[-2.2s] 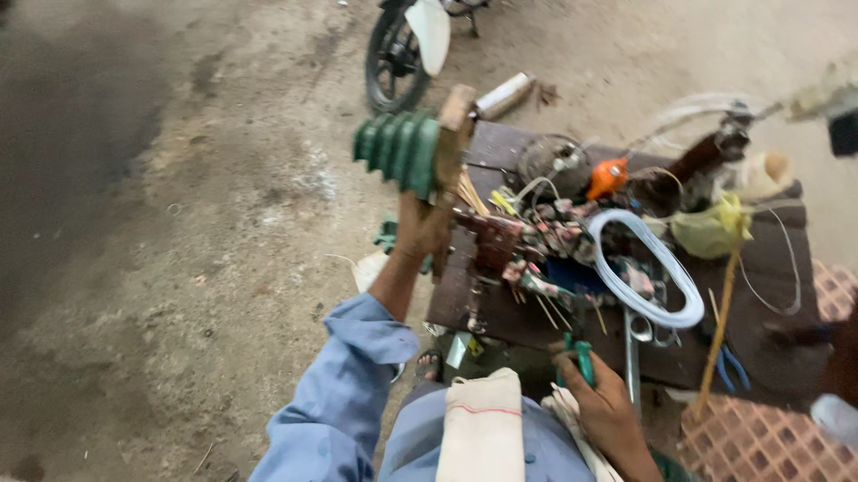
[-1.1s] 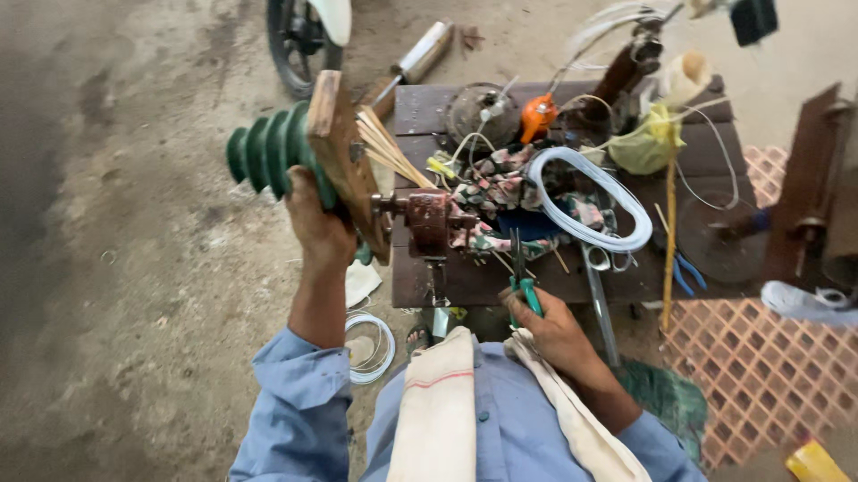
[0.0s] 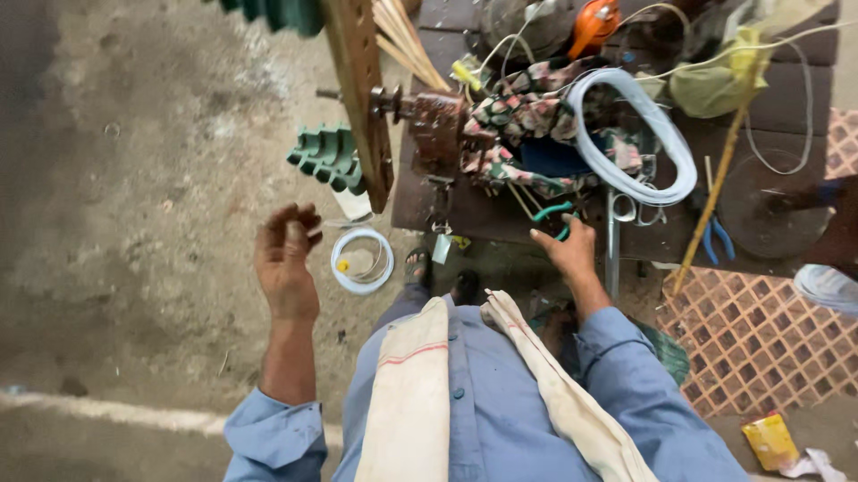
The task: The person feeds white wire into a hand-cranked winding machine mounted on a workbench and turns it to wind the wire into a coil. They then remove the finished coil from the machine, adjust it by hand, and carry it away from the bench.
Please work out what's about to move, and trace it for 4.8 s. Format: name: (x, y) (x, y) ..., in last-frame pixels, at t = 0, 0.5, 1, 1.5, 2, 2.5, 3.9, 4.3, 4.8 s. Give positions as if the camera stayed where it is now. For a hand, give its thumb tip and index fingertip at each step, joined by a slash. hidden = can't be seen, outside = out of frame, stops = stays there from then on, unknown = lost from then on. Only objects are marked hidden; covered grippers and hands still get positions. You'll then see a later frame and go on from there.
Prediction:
left hand: (293, 226)/(294, 208) (301, 275)/(301, 264) (309, 310)/(317, 299) (302, 378)/(307, 345) (243, 382)/(252, 367) outside/(486, 459) (332, 264)/(307, 265) (343, 268)/(320, 268) (342, 272)/(328, 273)
right hand: (525, 224)/(565, 203) (502, 313)/(517, 302) (489, 357)/(504, 353) (447, 372)/(463, 365) (434, 352)/(448, 341) (419, 339)/(433, 331) unknown

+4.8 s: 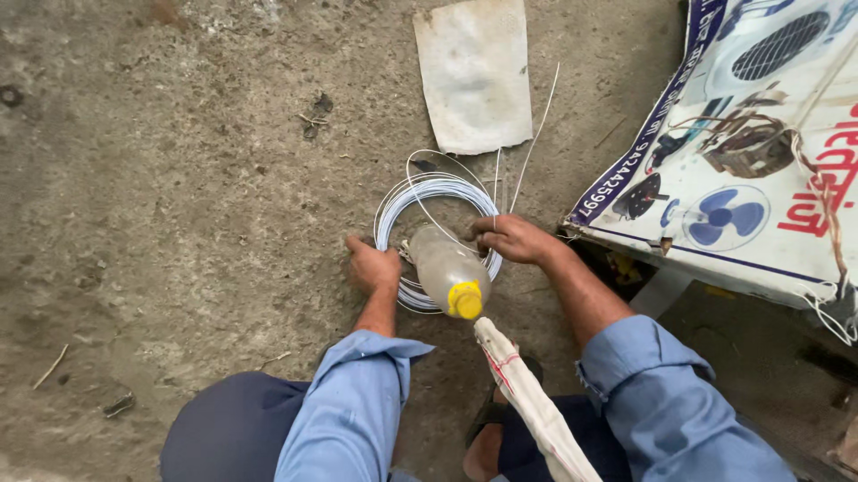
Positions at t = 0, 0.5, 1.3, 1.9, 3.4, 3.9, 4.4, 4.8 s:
round coil of white wire: (437, 241) (444, 239) (450, 246) (436, 242) (440, 238) (445, 238) (511, 373) hidden
left hand: (388, 242)/(355, 231) (399, 232)/(378, 228) (411, 227)/(372, 225) (391, 228)/(376, 229) (404, 193)/(380, 191) (414, 177)/(421, 202) (416, 453)/(465, 335) unknown
right hand: (473, 239)/(462, 237) (470, 215)/(457, 237) (464, 210)/(452, 235) (471, 202)/(455, 219) (473, 193)/(463, 210) (542, 211)/(531, 202) outside unknown

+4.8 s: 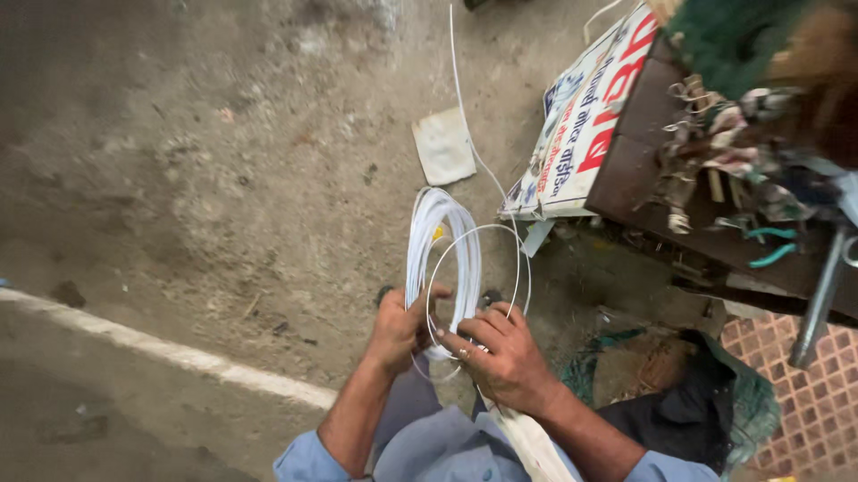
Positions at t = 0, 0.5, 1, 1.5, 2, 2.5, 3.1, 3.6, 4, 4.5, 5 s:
round coil of white wire: (444, 272) (493, 300) (588, 421) outside outside outside outside outside outside outside outside
left hand: (427, 293)/(442, 300) (449, 331)/(455, 349) outside/(496, 445) outside/(535, 464) outside outside outside outside outside/(580, 455) outside outside
right hand: (464, 358)/(442, 331) (578, 466)/(574, 438) outside outside outside outside outside outside outside outside outside

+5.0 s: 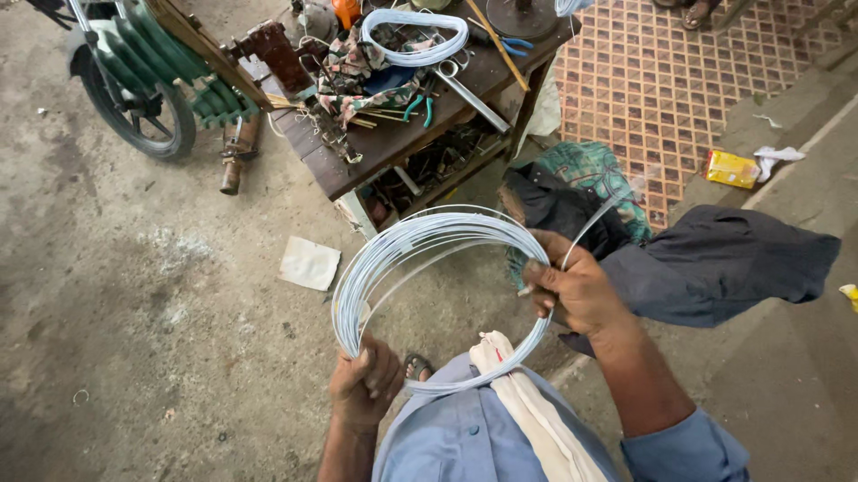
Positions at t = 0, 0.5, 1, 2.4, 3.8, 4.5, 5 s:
round coil of white wire: (445, 303) (464, 276) (504, 257) (512, 207) (544, 196) (516, 219) (487, 230)
left hand: (361, 347)/(367, 359) (411, 308)/(409, 296) (518, 262)/(487, 195) (512, 205)/(510, 185) (532, 175)/(537, 179) (490, 196)/(498, 182) (471, 235)/(483, 219)
right hand: (532, 263)/(518, 240) (525, 232)/(521, 232) (510, 253)/(516, 216) (543, 219)/(546, 204) (574, 172)/(566, 150) (533, 194)/(525, 174) (509, 208)/(502, 190)

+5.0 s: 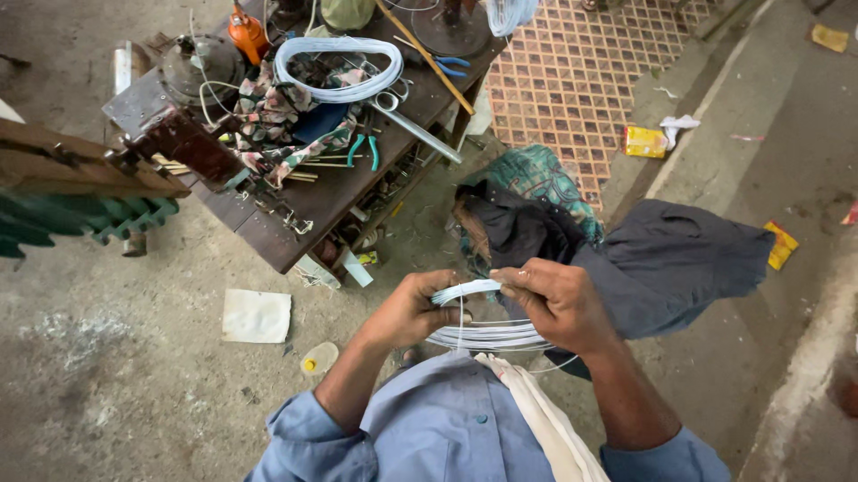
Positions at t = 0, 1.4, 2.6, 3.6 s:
round coil of white wire: (485, 316) outside outside outside
left hand: (466, 319)/(475, 298) (587, 461)/(567, 471) outside/(528, 462) (630, 468)/(626, 450)
right hand: (506, 291)/(496, 273) outside outside outside

